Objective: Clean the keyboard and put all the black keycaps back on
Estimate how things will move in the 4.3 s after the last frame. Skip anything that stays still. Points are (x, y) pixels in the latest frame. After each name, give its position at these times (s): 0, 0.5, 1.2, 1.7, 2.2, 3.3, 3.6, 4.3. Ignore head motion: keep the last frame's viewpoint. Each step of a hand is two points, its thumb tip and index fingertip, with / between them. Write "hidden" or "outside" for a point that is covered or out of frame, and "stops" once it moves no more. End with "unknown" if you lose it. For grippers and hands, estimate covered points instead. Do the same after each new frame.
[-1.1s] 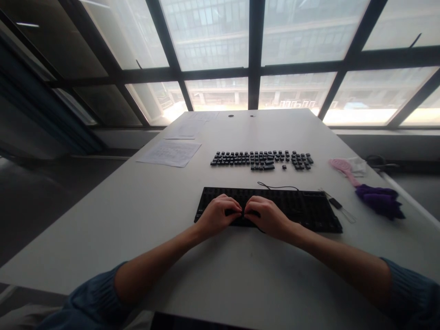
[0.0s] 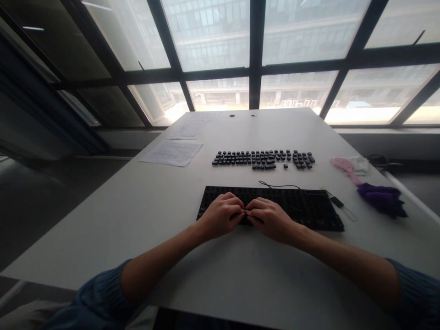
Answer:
left hand: (244, 215)/(244, 218) (244, 214)/(244, 219) (244, 214)/(244, 218) (243, 214)/(244, 218) (244, 214)/(244, 217) (243, 207)/(244, 209) (247, 175)/(249, 172) (251, 166)/(252, 167)
right hand: (248, 217)/(245, 221) (250, 217)/(246, 219) (252, 216)/(246, 218) (252, 210)/(248, 212) (249, 213)/(249, 219) (254, 208)/(252, 212) (263, 171)/(261, 172) (258, 167)/(256, 169)

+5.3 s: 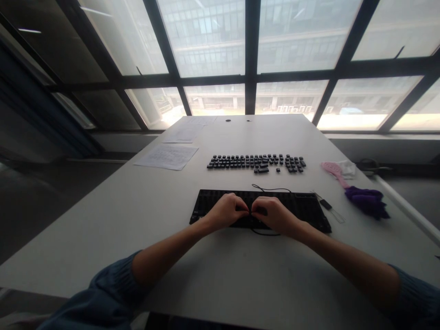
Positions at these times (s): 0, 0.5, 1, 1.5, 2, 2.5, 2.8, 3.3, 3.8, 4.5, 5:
left hand: (249, 213)/(251, 214) (248, 215)/(251, 215) (249, 215)/(252, 215) (249, 217)/(251, 219) (246, 214)/(250, 215) (248, 215)/(251, 218) (249, 215)/(251, 221) (250, 216)/(252, 218) (250, 218)/(250, 221) (249, 218)/(249, 221) (252, 178)/(253, 176)
right hand: (255, 214)/(253, 215) (255, 215)/(252, 218) (255, 214)/(252, 218) (254, 216)/(252, 221) (255, 216)/(253, 220) (255, 216)/(253, 220) (256, 216)/(253, 220) (255, 216)/(254, 221) (254, 217)/(255, 223) (254, 218)/(255, 222) (268, 174)/(265, 174)

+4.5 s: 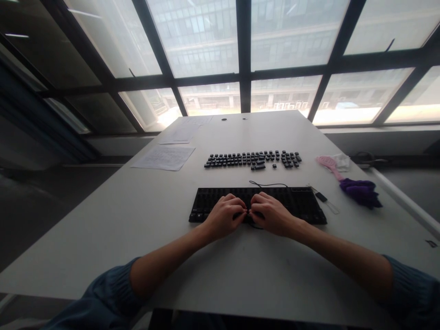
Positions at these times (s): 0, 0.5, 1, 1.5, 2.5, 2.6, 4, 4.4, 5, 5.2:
black keycap: (252, 168) (252, 168) (253, 166) (254, 198) (258, 209) (258, 209) (259, 210) (259, 212) hidden hidden
wide black keycap: (260, 167) (260, 167) (259, 166) (266, 198) (265, 207) (265, 207) (269, 209) (268, 211) hidden hidden
left hand: (246, 213)/(247, 217) (249, 175)/(250, 173) (252, 169)/(256, 169) (255, 200)/(256, 198) (258, 212)/(260, 214) (258, 212)/(260, 214) (259, 212)/(263, 210) (261, 215)/(265, 211) (269, 163)/(271, 163) (274, 163)/(275, 160)
right hand: (251, 213)/(253, 217) (264, 170)/(261, 170) (262, 167)/(260, 169) (271, 200)/(268, 201) (271, 209)/(268, 211) (270, 210)/(268, 212) (272, 207)/(272, 213) (272, 208)/(274, 215) (296, 162)/(293, 161) (291, 164)/(288, 163)

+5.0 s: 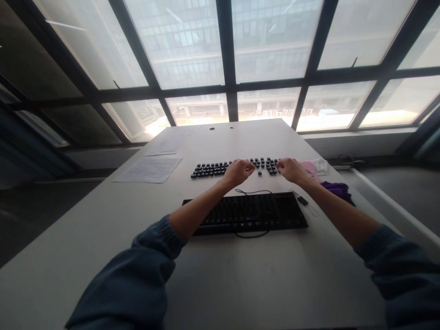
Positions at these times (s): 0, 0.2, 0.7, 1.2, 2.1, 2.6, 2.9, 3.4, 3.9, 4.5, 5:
black keycap: (260, 173) (259, 172) (261, 173) (269, 213) (271, 215) (271, 215) (271, 214) (271, 213) (272, 217) (272, 218) hidden
black keycap: (272, 172) (272, 171) (269, 171) (283, 208) (284, 213) (285, 211) (284, 211) (283, 212) (283, 213) (284, 216) hidden
left hand: (252, 172)/(254, 171) (258, 171)/(259, 168) (262, 174)/(264, 174) (269, 215)/(271, 214) (272, 219)/(274, 217) (272, 218)/(274, 217) (271, 216)/(273, 215) (271, 215)/(273, 214) (273, 218)/(272, 219) (274, 219)/(270, 224) (271, 203)/(272, 202)
right hand: (279, 169)/(276, 168) (274, 171)/(271, 170) (269, 172)/(268, 175) (283, 210)/(282, 211) (285, 215)/(283, 218) (286, 213)/(285, 216) (285, 212)/(283, 214) (284, 214)/(283, 217) (284, 215)/(284, 219) (285, 217)/(291, 224) (290, 198)/(289, 199)

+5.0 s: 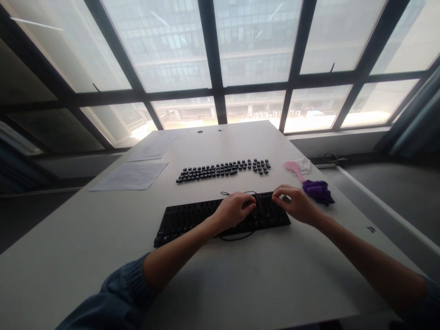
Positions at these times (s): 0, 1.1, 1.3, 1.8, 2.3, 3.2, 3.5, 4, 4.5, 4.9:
black keycap: (261, 172) (263, 172) (266, 190) (274, 210) (274, 211) (275, 216) (276, 215) hidden hidden hidden
black keycap: (267, 171) (268, 172) (275, 188) (278, 209) (278, 210) (279, 215) (280, 213) hidden hidden hidden
left hand: (255, 204)/(256, 203) (262, 174)/(264, 175) (266, 191)/(268, 190) (272, 213)/(276, 212) (273, 214)/(278, 214) (276, 219)/(277, 222) (275, 219)/(279, 217) (209, 192)/(214, 191) (162, 188)/(163, 184) (177, 184)/(178, 181)
right hand: (274, 198)/(273, 199) (270, 174)/(267, 176) (275, 188)/(274, 188) (279, 212)/(278, 213) (280, 213)/(280, 216) (281, 217)/(283, 221) (280, 222)/(280, 217) (282, 221)/(275, 208) (245, 197)/(243, 195) (193, 179)/(192, 179)

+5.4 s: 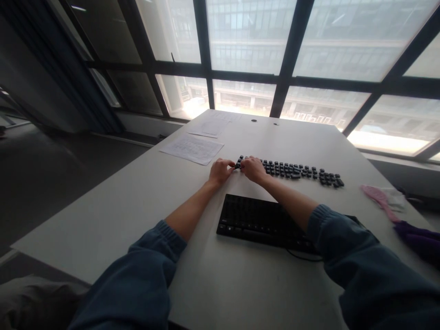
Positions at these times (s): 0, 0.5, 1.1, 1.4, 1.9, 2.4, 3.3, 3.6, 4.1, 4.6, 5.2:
wide black keycap: (234, 168) (230, 191) (227, 211) (227, 213) (228, 212) (227, 212) (227, 216) stops
black keycap: (242, 169) (238, 195) (234, 213) (234, 214) (235, 213) (234, 213) (234, 215) (234, 218) stops
left hand: (234, 168)/(236, 167) (229, 193)/(230, 189) (225, 216)/(230, 213) (225, 216)/(231, 214) (225, 216)/(231, 214) (225, 216)/(231, 215) (229, 220)/(227, 224) (228, 218)/(227, 223) (229, 206)/(230, 210) (229, 182)/(230, 180) (246, 170)/(249, 169)
right hand: (243, 168)/(241, 170) (241, 196)/(238, 196) (239, 216)/(235, 218) (239, 216)/(235, 217) (239, 216)/(236, 217) (239, 216)/(235, 217) (238, 217)/(237, 224) (235, 221)/(236, 229) (241, 210)/(238, 214) (256, 193)/(253, 192) (250, 170)/(250, 170)

